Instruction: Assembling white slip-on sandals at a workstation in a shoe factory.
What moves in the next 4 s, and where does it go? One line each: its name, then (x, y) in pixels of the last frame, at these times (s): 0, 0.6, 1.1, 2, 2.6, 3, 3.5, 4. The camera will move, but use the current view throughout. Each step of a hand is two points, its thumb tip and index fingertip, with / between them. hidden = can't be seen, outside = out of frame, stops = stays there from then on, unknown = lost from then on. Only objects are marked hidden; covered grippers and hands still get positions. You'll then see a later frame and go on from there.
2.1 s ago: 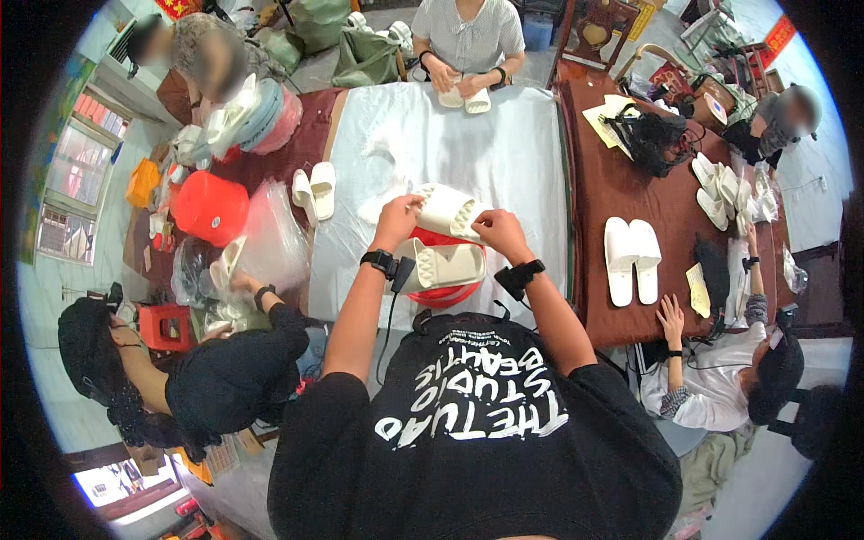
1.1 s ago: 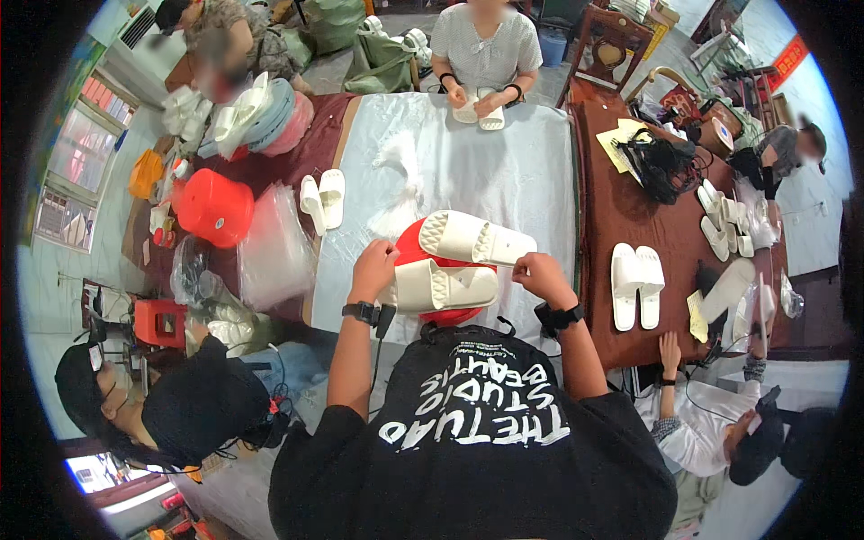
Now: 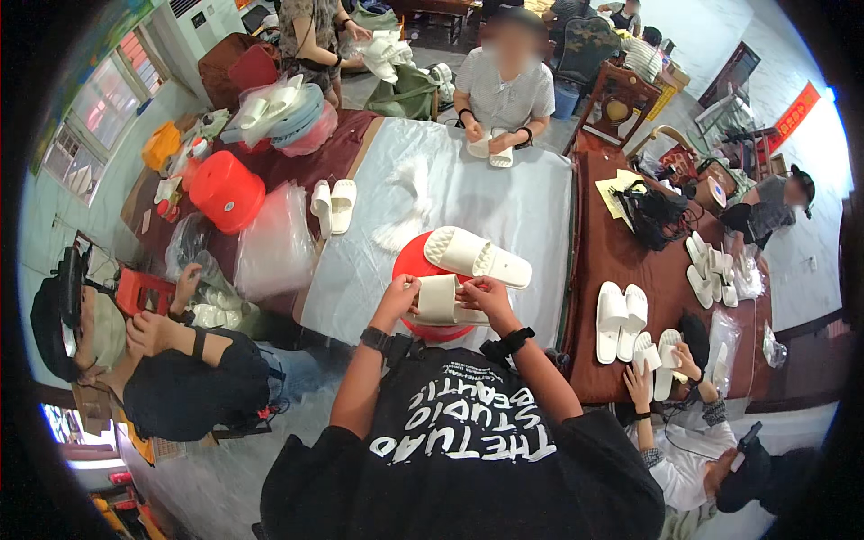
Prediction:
white slip-on sandal: (447, 300) (454, 302) (454, 303) (464, 305) stops
left hand: (419, 279)/(418, 283) (422, 287)/(422, 290) (417, 307)/(416, 305) (411, 296)/(411, 291) (417, 284)/(412, 276) (425, 277)/(419, 268) (429, 276)/(423, 268) (433, 275)/(430, 271)
right hand: (466, 283)/(465, 285) (464, 295)/(461, 292) (456, 300)/(460, 291) (432, 301)/(431, 292) (435, 289)/(435, 285) stops

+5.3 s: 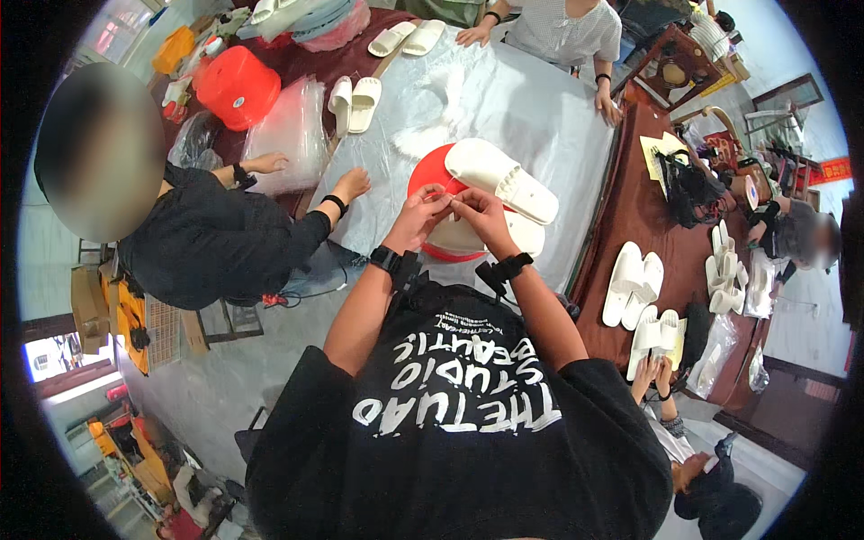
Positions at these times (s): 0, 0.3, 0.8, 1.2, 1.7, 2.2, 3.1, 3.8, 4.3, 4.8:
left hand: (445, 195)/(443, 189) (445, 195)/(442, 189) (463, 199)/(456, 192) (402, 258)/(406, 255) (403, 413)/(406, 409) (427, 420)/(429, 416) (394, 426)/(397, 427) (318, 401)/(321, 401) (332, 437)/(334, 435) unknown
right hand: (454, 204)/(454, 205) (453, 202)/(454, 203) (464, 198)/(480, 200) (459, 186)/(463, 185) (461, 177)/(466, 162) (390, 290)/(387, 288) (470, 329)/(469, 331) (447, 435)/(444, 437) (419, 456)/(417, 456) (404, 476)/(400, 475)

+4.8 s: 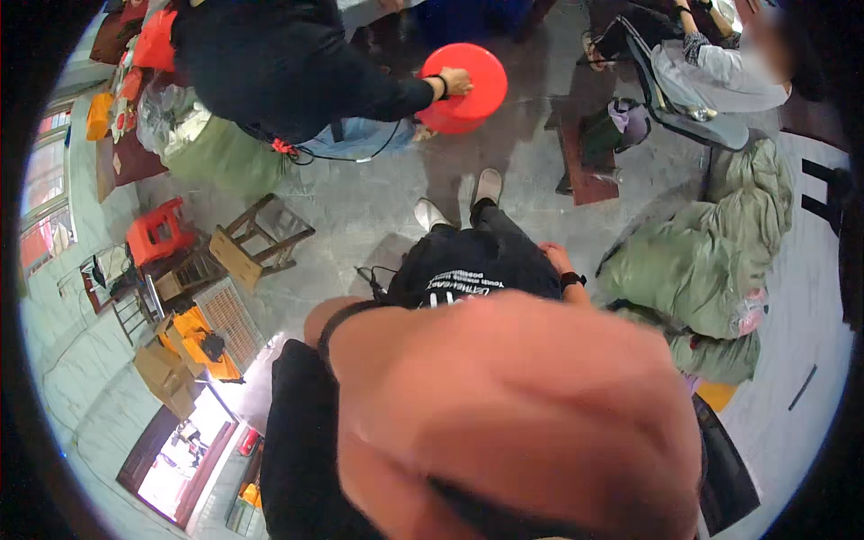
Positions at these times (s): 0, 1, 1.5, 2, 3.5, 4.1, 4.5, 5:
right hand: (540, 243)/(536, 246) (542, 252)/(542, 248) (546, 253)/(544, 251) (537, 264)/(539, 259) (540, 250)/(540, 244) (530, 219)/(527, 215) (524, 244)/(523, 237) (522, 247)/(522, 242)

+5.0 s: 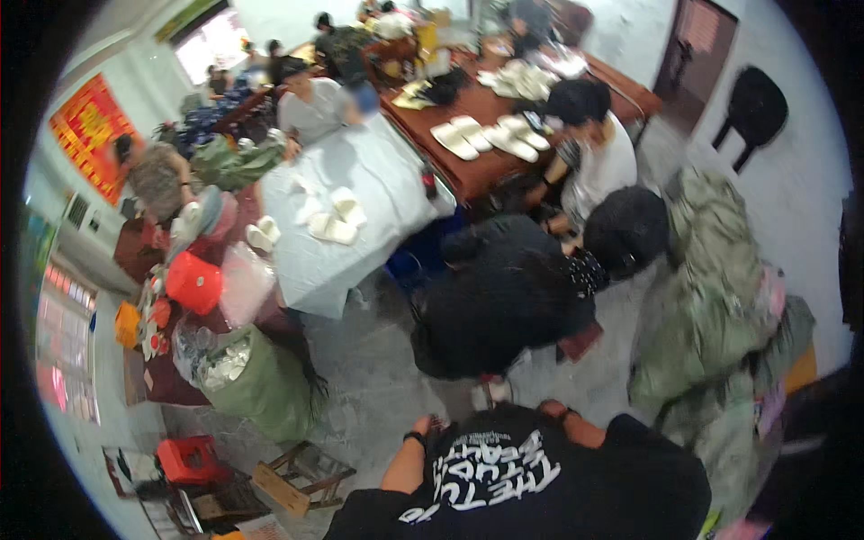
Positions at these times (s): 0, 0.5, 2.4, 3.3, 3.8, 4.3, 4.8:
left hand: (432, 414)/(439, 415) (414, 416)/(419, 417) (417, 442)/(421, 443) (432, 430)/(437, 431) (472, 401)/(471, 405) (436, 428)/(437, 431) (454, 428)/(455, 430)
right hand: (529, 417)/(528, 414) (533, 429)/(532, 433) (540, 435)/(538, 430) (554, 421)/(552, 422) (557, 395)/(556, 398) (556, 409)/(553, 412) (552, 402)/(551, 403)

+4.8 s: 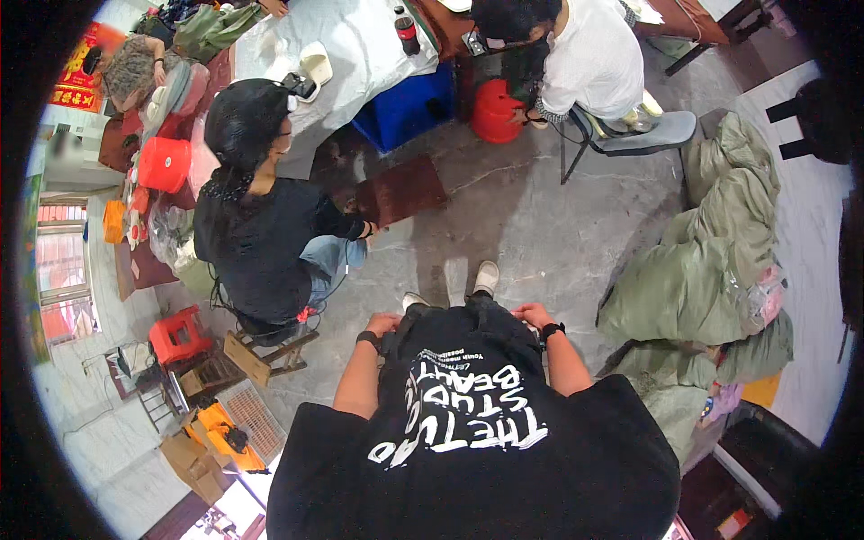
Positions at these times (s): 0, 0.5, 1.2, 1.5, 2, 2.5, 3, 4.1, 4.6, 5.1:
left hand: (403, 319)/(405, 320) (413, 297)/(413, 303) (396, 251)/(400, 261) (383, 237)/(390, 245) (391, 219)/(394, 227) (393, 215)/(391, 226) (360, 191)/(357, 201) (337, 138)/(332, 150) (354, 123)/(348, 134) (339, 127)/(334, 137)
right hand: (512, 312)/(511, 313) (515, 299)/(513, 300) (507, 222)/(504, 228) (494, 203)/(494, 209) (480, 170)/(480, 174) (485, 175)/(483, 176) (463, 160)/(464, 161) (435, 115)/(442, 122) (435, 115)/(440, 121) (406, 107)/(411, 113)

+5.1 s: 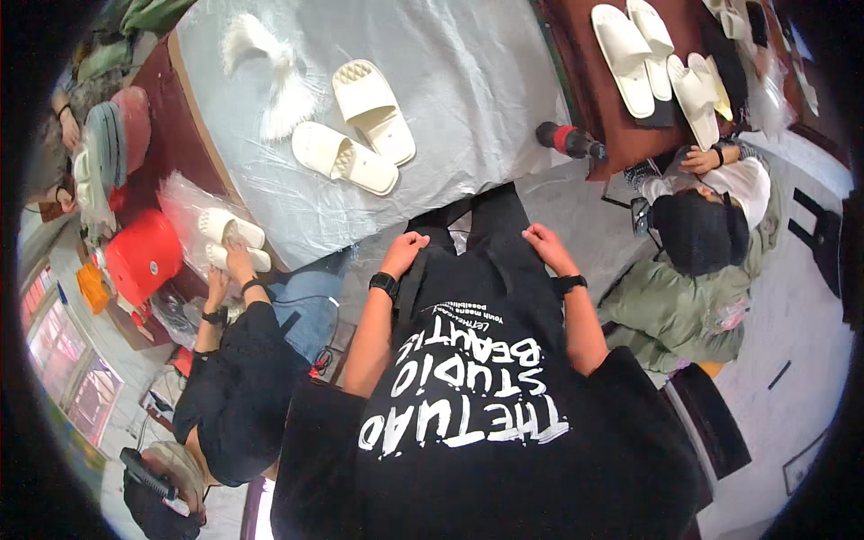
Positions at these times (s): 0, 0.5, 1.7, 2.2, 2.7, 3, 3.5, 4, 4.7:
left hand: (427, 236)/(422, 248) (411, 252)/(413, 259) (433, 315)/(434, 315) (356, 240)/(344, 241) (346, 243)/(338, 237) (368, 238)/(369, 238) (414, 266)/(407, 259) (464, 205)/(465, 208) (468, 177)/(475, 172)
right hand: (525, 231)/(529, 237) (525, 232)/(529, 237) (529, 271)/(536, 278) (560, 185)/(553, 170) (536, 163)/(531, 143) (528, 172)/(518, 162) (471, 208)/(466, 197) (427, 93)/(424, 95) (422, 122)/(419, 112)

